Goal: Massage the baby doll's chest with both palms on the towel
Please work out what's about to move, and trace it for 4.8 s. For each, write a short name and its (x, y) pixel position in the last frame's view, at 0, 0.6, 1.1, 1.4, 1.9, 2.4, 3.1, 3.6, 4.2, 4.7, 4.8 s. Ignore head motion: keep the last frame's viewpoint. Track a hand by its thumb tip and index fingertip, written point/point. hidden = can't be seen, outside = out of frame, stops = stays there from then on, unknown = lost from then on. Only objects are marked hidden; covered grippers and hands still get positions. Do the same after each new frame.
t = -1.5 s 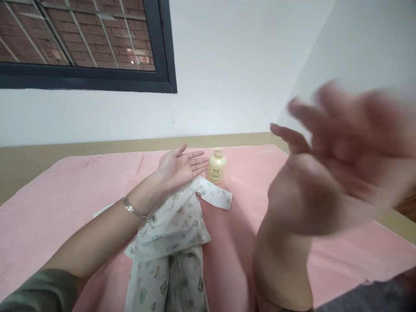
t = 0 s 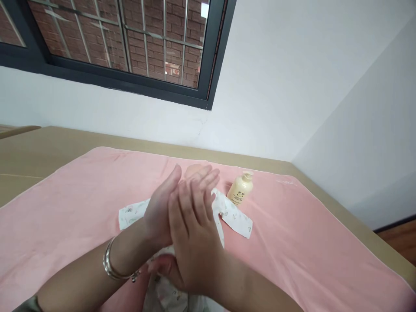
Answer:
left hand: (195, 173)/(220, 176) (189, 217)/(205, 196) (180, 183)/(188, 173) (186, 186)/(189, 179) (185, 188)/(189, 181) (188, 191)/(191, 183) (189, 195)/(192, 188) (191, 200)/(193, 187) (191, 193)/(193, 183) stops
right hand: (148, 252)/(167, 192) (143, 280)/(130, 256) (193, 201)/(189, 185) (191, 200)/(187, 189) (189, 200)/(189, 187) (193, 194)/(197, 182) (196, 193)/(197, 197) (196, 194)/(198, 183) (198, 196)/(199, 185) (197, 199)/(199, 189) (198, 199)/(198, 189)

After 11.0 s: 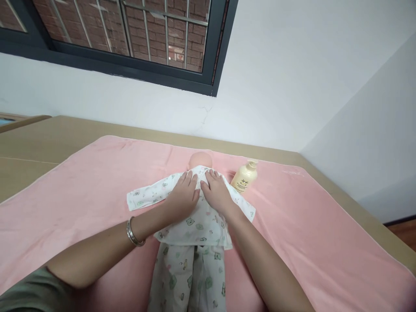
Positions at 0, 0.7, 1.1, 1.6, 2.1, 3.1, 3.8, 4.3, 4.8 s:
left hand: (197, 189)/(198, 177) (195, 184)/(195, 171) (195, 183)/(194, 172) (197, 190)/(198, 176) (193, 180)/(196, 172) (195, 183)/(197, 173) (194, 181)/(197, 172) (198, 190)/(200, 177) (197, 185)/(198, 174)

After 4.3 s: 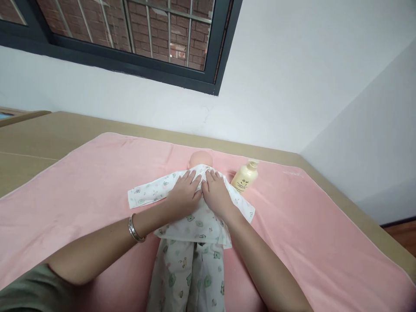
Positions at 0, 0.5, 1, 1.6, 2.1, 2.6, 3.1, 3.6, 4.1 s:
left hand: (199, 189)/(202, 177) (198, 184)/(199, 173) (196, 180)/(195, 170) (195, 180)/(196, 170) (196, 180)/(196, 170) (195, 181)/(196, 170) (195, 180)/(196, 170) (195, 181)/(196, 170) (196, 184)/(198, 173)

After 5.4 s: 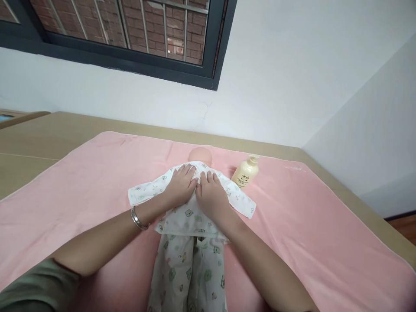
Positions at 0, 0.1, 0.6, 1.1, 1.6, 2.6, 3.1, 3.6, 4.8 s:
right hand: (198, 183)/(202, 171) (200, 181)/(202, 170) (203, 176)/(203, 167) (197, 184)/(199, 172) (201, 179)/(201, 168) (198, 183)/(201, 170) stops

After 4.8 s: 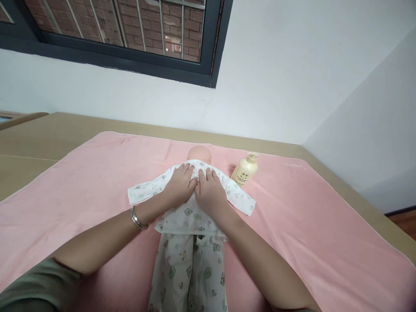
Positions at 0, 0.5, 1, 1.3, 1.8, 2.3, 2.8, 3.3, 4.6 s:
left hand: (194, 176)/(193, 168) (198, 186)/(197, 173) (193, 173)/(194, 166) (195, 181)/(197, 170) (193, 174)/(194, 167) (196, 183)/(198, 174) (194, 174)/(193, 167) (195, 179)/(193, 170) (192, 174)/(192, 167)

